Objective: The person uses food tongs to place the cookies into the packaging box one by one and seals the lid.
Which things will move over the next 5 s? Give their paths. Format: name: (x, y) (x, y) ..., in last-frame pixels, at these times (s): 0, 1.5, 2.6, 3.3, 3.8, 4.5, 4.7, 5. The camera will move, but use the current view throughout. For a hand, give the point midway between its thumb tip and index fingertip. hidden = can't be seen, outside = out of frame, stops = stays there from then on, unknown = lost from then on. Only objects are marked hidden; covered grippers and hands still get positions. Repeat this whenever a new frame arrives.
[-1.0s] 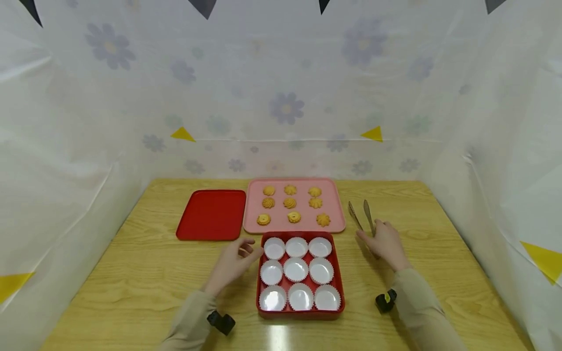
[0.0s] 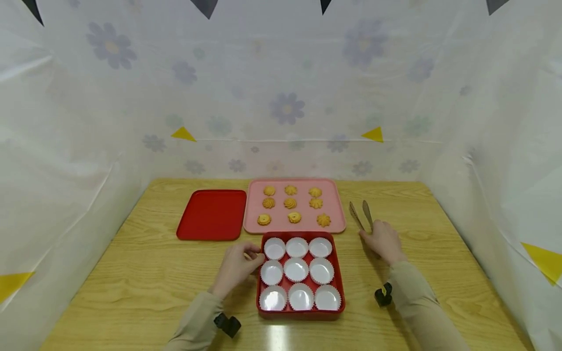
metal food tongs: (365, 220) (348, 222) (338, 221) (338, 221) (337, 219) (319, 217) (313, 222) (304, 234)
star-shaped cookie: (324, 219) (324, 219) (324, 219) (324, 219) (323, 216) (300, 215) (293, 219) (284, 235)
right hand: (370, 235) (357, 230) (348, 227) (347, 228) (346, 224) (329, 226) (324, 232) (316, 238)

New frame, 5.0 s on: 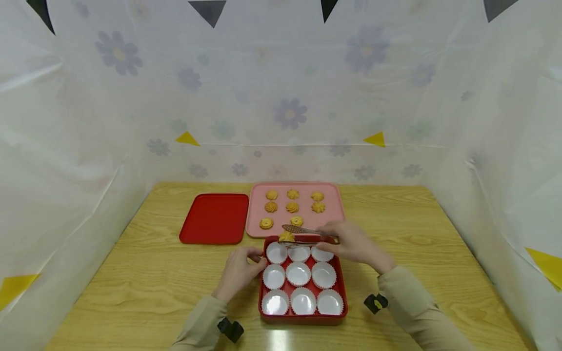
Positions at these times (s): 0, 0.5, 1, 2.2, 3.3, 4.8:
metal food tongs: (306, 238) (300, 245) (296, 246) (310, 233) (334, 212) (332, 207)
star-shaped cookie: (286, 238) (281, 247) (279, 248) (278, 257) stops
right hand: (318, 241) (309, 247) (307, 248) (319, 239) (341, 219) (342, 211)

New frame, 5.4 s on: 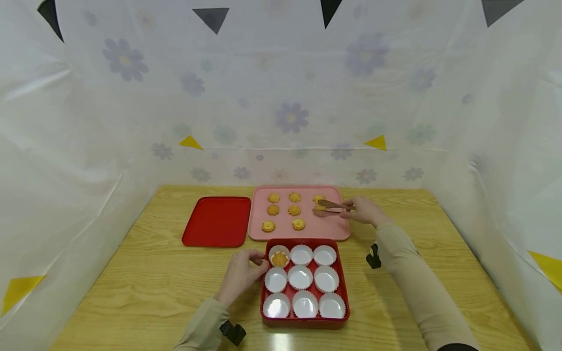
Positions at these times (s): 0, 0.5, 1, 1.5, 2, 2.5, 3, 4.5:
metal food tongs: (333, 209) (334, 209) (335, 207) (339, 212) (338, 224) (329, 239) (327, 245) (319, 249)
star-shaped cookie: (320, 209) (320, 208) (320, 206) (319, 210) (314, 223) (306, 240) (304, 249) (301, 258)
right hand: (343, 211) (343, 212) (344, 212) (347, 218) (346, 228) (338, 241) (337, 247) (331, 249)

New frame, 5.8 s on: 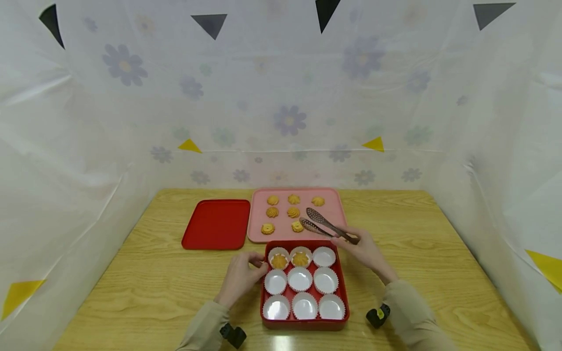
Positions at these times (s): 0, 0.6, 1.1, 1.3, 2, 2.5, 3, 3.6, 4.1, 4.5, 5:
metal food tongs: (328, 226) (332, 212) (333, 206) stops
right hand: (335, 235) (338, 219) (339, 216) stops

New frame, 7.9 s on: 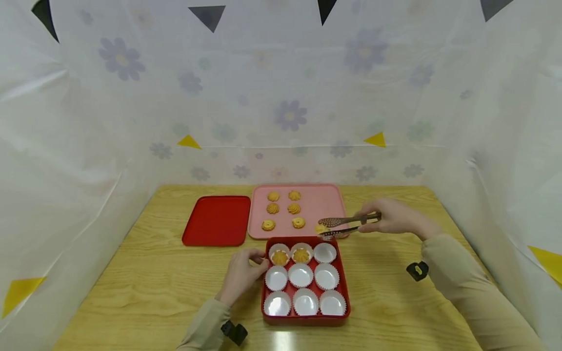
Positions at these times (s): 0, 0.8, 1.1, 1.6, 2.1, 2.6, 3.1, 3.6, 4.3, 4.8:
metal food tongs: (346, 224) (339, 242) (337, 243) (335, 245) (337, 244) (333, 239) (323, 220) (315, 221) stops
star-shaped cookie: (322, 229) (324, 249) (323, 250) (322, 252) (324, 257) stops
right hand: (359, 228) (353, 242) (351, 243) (352, 245) (352, 245) (345, 240) (332, 224) (325, 229) (321, 226) (321, 228)

